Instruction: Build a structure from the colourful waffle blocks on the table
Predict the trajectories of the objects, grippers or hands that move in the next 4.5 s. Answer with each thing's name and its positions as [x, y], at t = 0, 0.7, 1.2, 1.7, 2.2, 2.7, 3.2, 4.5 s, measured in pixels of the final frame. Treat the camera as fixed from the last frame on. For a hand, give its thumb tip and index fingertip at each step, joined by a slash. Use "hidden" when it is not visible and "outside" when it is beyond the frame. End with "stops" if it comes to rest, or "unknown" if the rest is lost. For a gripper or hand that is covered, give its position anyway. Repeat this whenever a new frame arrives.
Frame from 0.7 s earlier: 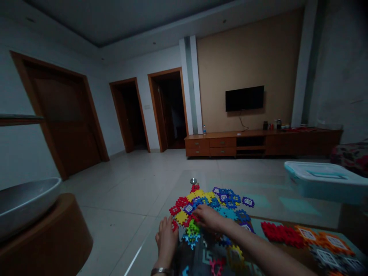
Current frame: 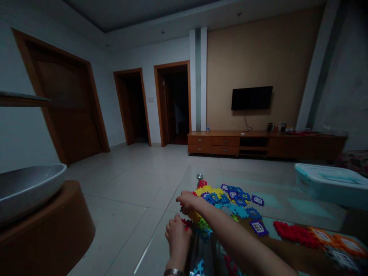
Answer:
red waffle block: [187, 224] [272, 219] [288, 221] hidden hidden hidden hidden hidden
red waffle block: [187, 209] [302, 213] [300, 218] hidden hidden hidden hidden hidden
red waffle block: [192, 194] [192, 194] [192, 194] [192, 194] [192, 194] [193, 194] [255, 213] [285, 222]
red waffle block: hidden [209, 207] [209, 207] [209, 207] [209, 207] [206, 211] [289, 211] [298, 224]
left hand: [184, 227]/[180, 221] [268, 225]/[267, 210] [286, 229]/[283, 209] [269, 213]/[265, 196] [191, 197]/[194, 188] [190, 198]/[190, 191] [251, 223]/[253, 207] [278, 218]/[276, 207]
right hand: [185, 215]/[177, 207] [295, 218]/[284, 202] [301, 224]/[290, 212] [287, 217]/[279, 208] [218, 213]/[211, 211] [213, 214]/[203, 211] [290, 224]/[277, 206] [310, 233]/[286, 212]

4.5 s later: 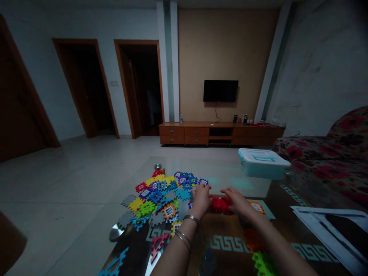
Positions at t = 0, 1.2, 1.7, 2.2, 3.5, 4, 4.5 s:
red waffle block: [141, 187] hidden [147, 181] [212, 195] hidden hidden hidden
red window waffle block: [157, 173] hidden [166, 176] [238, 194] hidden hidden hidden
left hand: [210, 199]/[211, 190] [148, 190]/[147, 187] [145, 188]/[145, 185] [209, 202]/[217, 192] [151, 186]/[153, 186] [146, 186]/[150, 185] [149, 188]/[152, 184]

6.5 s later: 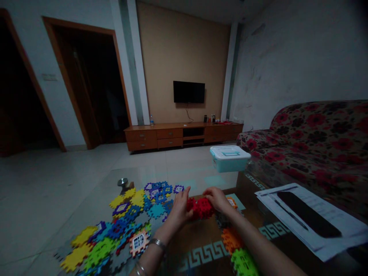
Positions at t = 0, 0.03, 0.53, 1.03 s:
left hand: [189, 211]/[190, 188] [189, 211]/[190, 188] [173, 211]/[174, 192] [113, 275]/[118, 248]
right hand: [208, 197]/[202, 196] [208, 196]/[202, 196] [203, 196]/[198, 196] [162, 247]/[152, 251]

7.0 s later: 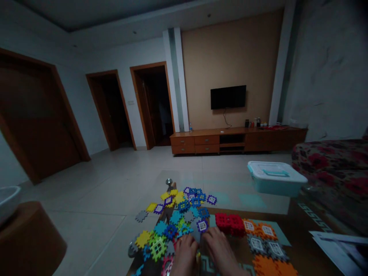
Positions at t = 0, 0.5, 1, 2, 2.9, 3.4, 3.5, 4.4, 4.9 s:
purple window waffle block: [212, 199] [208, 199] [211, 200] [238, 244] hidden hidden hidden hidden hidden
purple window waffle block: [202, 225] [202, 225] [206, 234] hidden hidden hidden hidden hidden hidden
purple window waffle block: [188, 191] [188, 191] [188, 191] [188, 191] [188, 189] [188, 190] [188, 190] [204, 215] [218, 238]
purple window waffle block: [193, 198] [193, 198] [193, 198] [193, 198] [193, 198] [193, 198] [193, 198] [214, 212] [231, 223]
left hand: [192, 262]/[200, 250] [203, 237]/[208, 226] [203, 239]/[205, 234] unknown
right hand: [211, 243]/[201, 242] [209, 201]/[208, 198] [215, 198]/[214, 201] [235, 256]/[228, 253] [205, 200]/[203, 196] [220, 227]/[212, 215] [221, 228]/[213, 216] [183, 198]/[185, 193] [231, 237]/[221, 211]

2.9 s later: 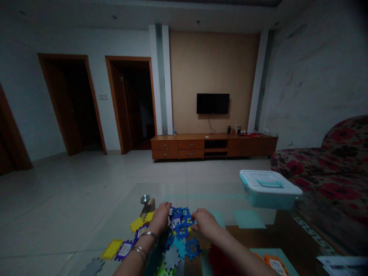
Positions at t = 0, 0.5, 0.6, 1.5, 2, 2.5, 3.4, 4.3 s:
purple window waffle block: [171, 212] [171, 213] [171, 213] [193, 255] outside outside outside hidden
purple window waffle block: [177, 222] [177, 222] [177, 222] [207, 247] [234, 270] outside outside hidden
left hand: [161, 218]/[171, 205] [167, 216]/[172, 213] [167, 216]/[171, 213] unknown
right hand: [195, 230]/[192, 224] outside/[205, 255] outside/[206, 257] [164, 230]/[166, 219] outside/[220, 252] outside outside unknown

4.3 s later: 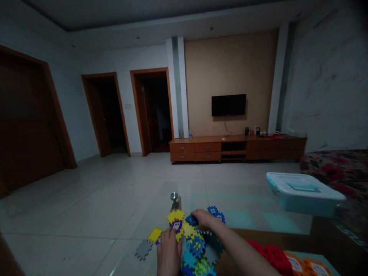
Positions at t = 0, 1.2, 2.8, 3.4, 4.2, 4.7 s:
purple window waffle block: [177, 226] [231, 258] outside outside outside outside
purple window waffle block: [165, 235] [165, 235] [165, 235] [165, 235] [162, 241] [195, 254]
left hand: [176, 243]/[177, 229] [226, 254]/[226, 256] outside unknown

